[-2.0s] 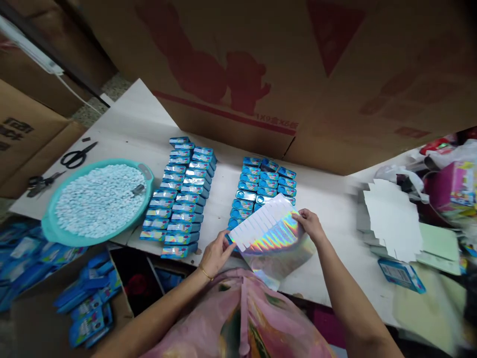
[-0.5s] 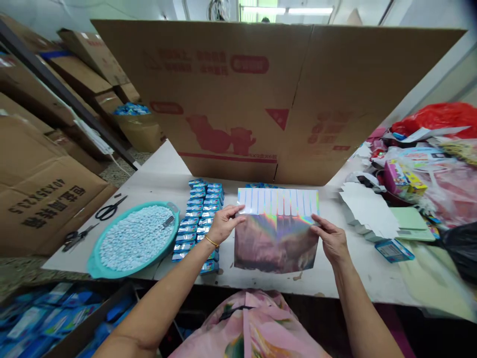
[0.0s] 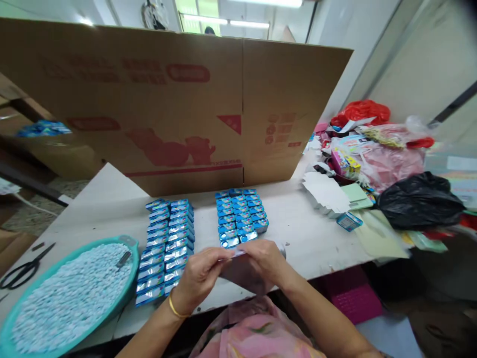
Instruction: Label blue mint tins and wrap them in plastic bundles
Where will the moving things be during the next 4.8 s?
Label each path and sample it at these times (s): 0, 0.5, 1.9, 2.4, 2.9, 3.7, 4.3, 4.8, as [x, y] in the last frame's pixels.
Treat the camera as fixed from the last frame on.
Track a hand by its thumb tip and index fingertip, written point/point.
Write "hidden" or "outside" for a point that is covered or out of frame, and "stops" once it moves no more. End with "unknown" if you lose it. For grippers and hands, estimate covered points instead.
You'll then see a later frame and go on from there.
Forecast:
holographic sticker sheet: [244, 268] [252, 259] [314, 213] [315, 209] [282, 212] [268, 220] [268, 220] [282, 221]
left hand: [223, 258]/[230, 256] [218, 234]/[220, 237] unknown
right hand: [245, 257]/[238, 249] [290, 240]/[287, 245] [327, 206]/[322, 208] [298, 202]/[293, 198] [280, 212]/[276, 214] [231, 255]/[233, 260] [241, 263]/[234, 262] [276, 224]/[272, 224]

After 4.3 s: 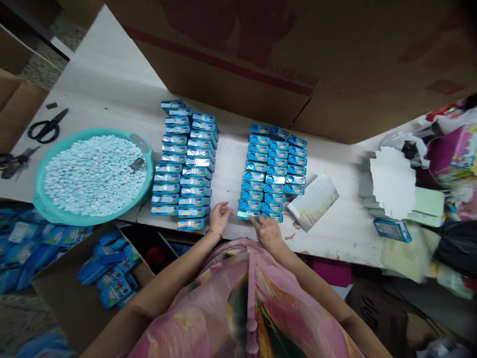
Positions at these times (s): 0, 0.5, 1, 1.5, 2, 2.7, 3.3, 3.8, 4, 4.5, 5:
holographic sticker sheet: [313, 202] [322, 203] [310, 206] [296, 206] [296, 211] stops
holographic sticker strip: hidden hidden hidden [295, 199] [263, 200] [243, 208] [243, 205] stops
left hand: [231, 210]/[228, 204] [308, 216]/[304, 204] [310, 195]/[304, 201] [286, 190]/[284, 189] [263, 203]/[259, 195] [236, 207]/[234, 201] [236, 200]/[237, 196] [233, 210]/[240, 203] [234, 214]/[239, 204] [240, 206]/[242, 200] [291, 189]/[292, 190]
right hand: [257, 224]/[249, 218] [306, 197]/[303, 194] [313, 192]/[310, 181] [304, 197]/[299, 196] [276, 199]/[278, 198] [251, 206]/[253, 207] [251, 205]/[251, 205] [252, 211]/[251, 203] [253, 217]/[248, 205] [260, 216]/[253, 206] [298, 193]/[294, 186]

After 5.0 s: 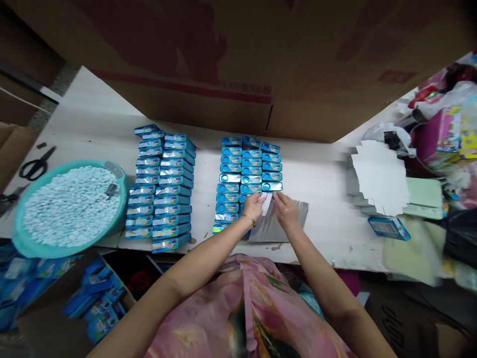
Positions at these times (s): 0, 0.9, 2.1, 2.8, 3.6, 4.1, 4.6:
holographic sticker sheet: [277, 219] [274, 218] [273, 227] [276, 227] [285, 231] [273, 223] [268, 217]
holographic sticker strip: hidden [270, 210] [222, 209] stops
left hand: [266, 197]/[268, 198] [260, 195]/[261, 194] [213, 205]/[211, 201] [255, 209]/[255, 199] [268, 217]/[267, 217] [256, 204]/[254, 206] [246, 199]/[244, 201]
right hand: [275, 200]/[270, 193] [276, 210]/[273, 210] [228, 207]/[230, 210] [277, 203]/[279, 196] [279, 216]/[274, 210] [271, 214]/[264, 209] [258, 204]/[253, 197]

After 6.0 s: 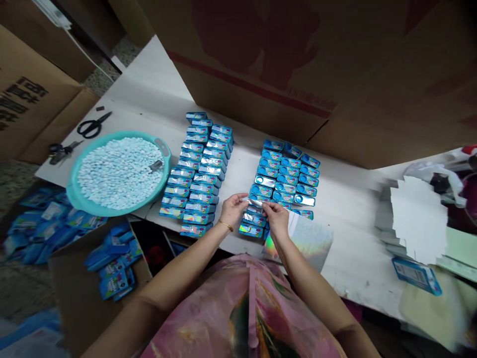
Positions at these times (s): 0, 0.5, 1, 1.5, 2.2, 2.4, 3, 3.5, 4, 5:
holographic sticker strip: hidden hidden hidden hidden hidden hidden [286, 206] [260, 199] [260, 199] [255, 192]
left hand: [251, 202]/[248, 195] [247, 197]/[246, 190] [252, 201]/[256, 195] [296, 217]/[296, 214] [287, 210]/[286, 208] [288, 210]/[285, 208] [271, 202]/[276, 200] [245, 187]/[256, 190] [256, 192]/[258, 188] [248, 188]/[244, 182]
right hand: [264, 203]/[263, 203] [262, 200]/[261, 197] [290, 211]/[284, 206] [308, 221]/[303, 218] [302, 220]/[297, 210] [298, 216]/[292, 207] [299, 207]/[296, 209] [268, 199]/[267, 199] [269, 199]/[269, 201] [263, 192]/[264, 193]

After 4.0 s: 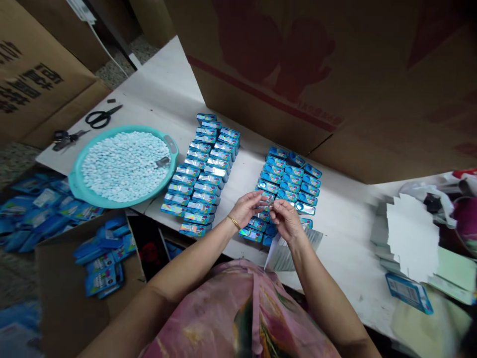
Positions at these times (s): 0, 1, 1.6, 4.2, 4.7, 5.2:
holographic sticker strip: [265, 204] [259, 197] [259, 193] hidden hidden hidden
left hand: [262, 196]/[263, 193] [253, 192]/[249, 185] [254, 192]/[250, 187] unknown
right hand: [275, 204]/[274, 206] [268, 196]/[268, 198] [265, 194]/[265, 193] unknown

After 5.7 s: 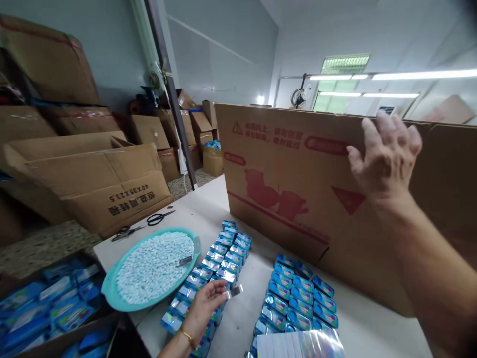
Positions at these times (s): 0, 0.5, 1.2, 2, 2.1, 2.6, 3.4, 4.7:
holographic sticker sheet: [300, 345] [300, 345] [300, 345] [300, 345] [300, 345] outside outside outside
holographic sticker strip: [234, 291] [250, 304] [272, 300] [273, 300] [273, 301] hidden hidden [282, 303]
holographic sticker strip: hidden hidden hidden hidden hidden hidden [302, 321] [283, 290]
left hand: [229, 294]/[226, 285] [244, 306]/[243, 291] [265, 298]/[263, 287] [263, 299]/[267, 294] [260, 303]/[266, 297] [301, 345]/[296, 339] [288, 310]/[294, 314] [277, 294]/[279, 291]
right hand: [343, 157]/[352, 137] [262, 302]/[255, 294] [282, 303]/[279, 308] [283, 305]/[279, 301] [283, 311]/[276, 301] [311, 344]/[304, 329] [313, 322]/[312, 327] [300, 304]/[293, 293]

